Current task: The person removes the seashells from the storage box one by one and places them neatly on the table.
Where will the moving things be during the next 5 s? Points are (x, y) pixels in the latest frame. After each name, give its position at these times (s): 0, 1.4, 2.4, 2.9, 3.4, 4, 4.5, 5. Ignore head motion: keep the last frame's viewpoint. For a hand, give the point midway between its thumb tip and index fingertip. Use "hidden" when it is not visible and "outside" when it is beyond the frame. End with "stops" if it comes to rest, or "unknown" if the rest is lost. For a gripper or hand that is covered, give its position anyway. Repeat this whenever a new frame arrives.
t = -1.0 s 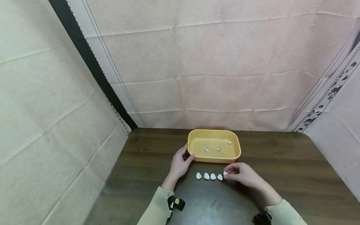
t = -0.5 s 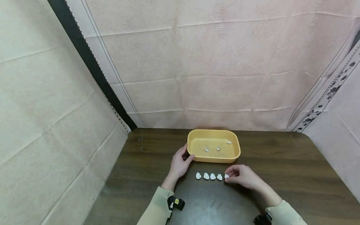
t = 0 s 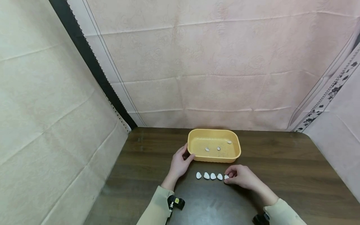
right hand: (224, 179) (223, 166) (209, 151) (204, 153) (201, 152) (198, 147) (203, 149) (204, 152)

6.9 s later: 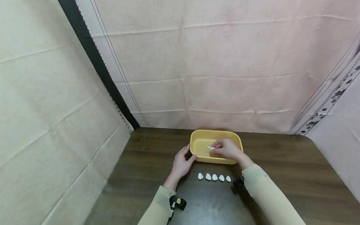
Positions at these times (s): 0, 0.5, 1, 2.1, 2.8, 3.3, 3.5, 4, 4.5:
white seashell: (213, 148) (218, 147) (223, 147) (231, 153) (236, 166) (240, 180) stops
right hand: (210, 150) (216, 149) (220, 148) (228, 153) (236, 169) (239, 182) (238, 181) (235, 180) (234, 179)

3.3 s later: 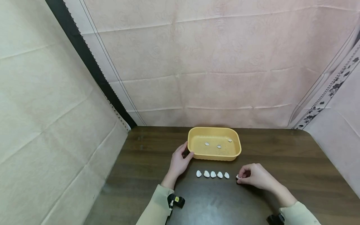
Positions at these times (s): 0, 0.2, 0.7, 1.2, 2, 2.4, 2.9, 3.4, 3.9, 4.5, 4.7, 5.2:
right hand: (237, 179) (236, 178) (233, 177) (232, 176) stops

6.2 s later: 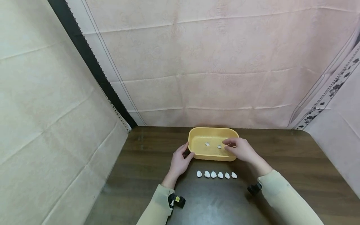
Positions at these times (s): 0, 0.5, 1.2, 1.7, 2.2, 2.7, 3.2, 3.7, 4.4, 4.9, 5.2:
right hand: (223, 145) (219, 138) (221, 139) (220, 138) (218, 140) (218, 141) (218, 141) (218, 142) (216, 142) (216, 138) (217, 137)

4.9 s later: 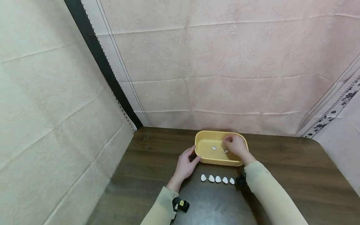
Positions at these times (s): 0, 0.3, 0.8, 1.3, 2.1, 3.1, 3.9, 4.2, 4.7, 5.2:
tiny off-white seashell: (223, 141) (226, 142) (241, 159) (246, 177) (245, 178) stops
right hand: (222, 142) (223, 141) (238, 159) (242, 177) (243, 179) (243, 179) (243, 182) (243, 182) (245, 173) (229, 154)

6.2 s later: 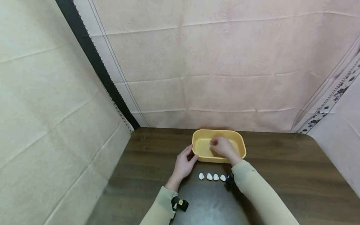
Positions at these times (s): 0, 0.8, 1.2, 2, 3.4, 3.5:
tiny white seashell: (211, 147) (209, 147) (208, 143) (215, 143) (241, 158) (243, 161)
right hand: (209, 145) (208, 147) (208, 143) (214, 142) (239, 157) (241, 160)

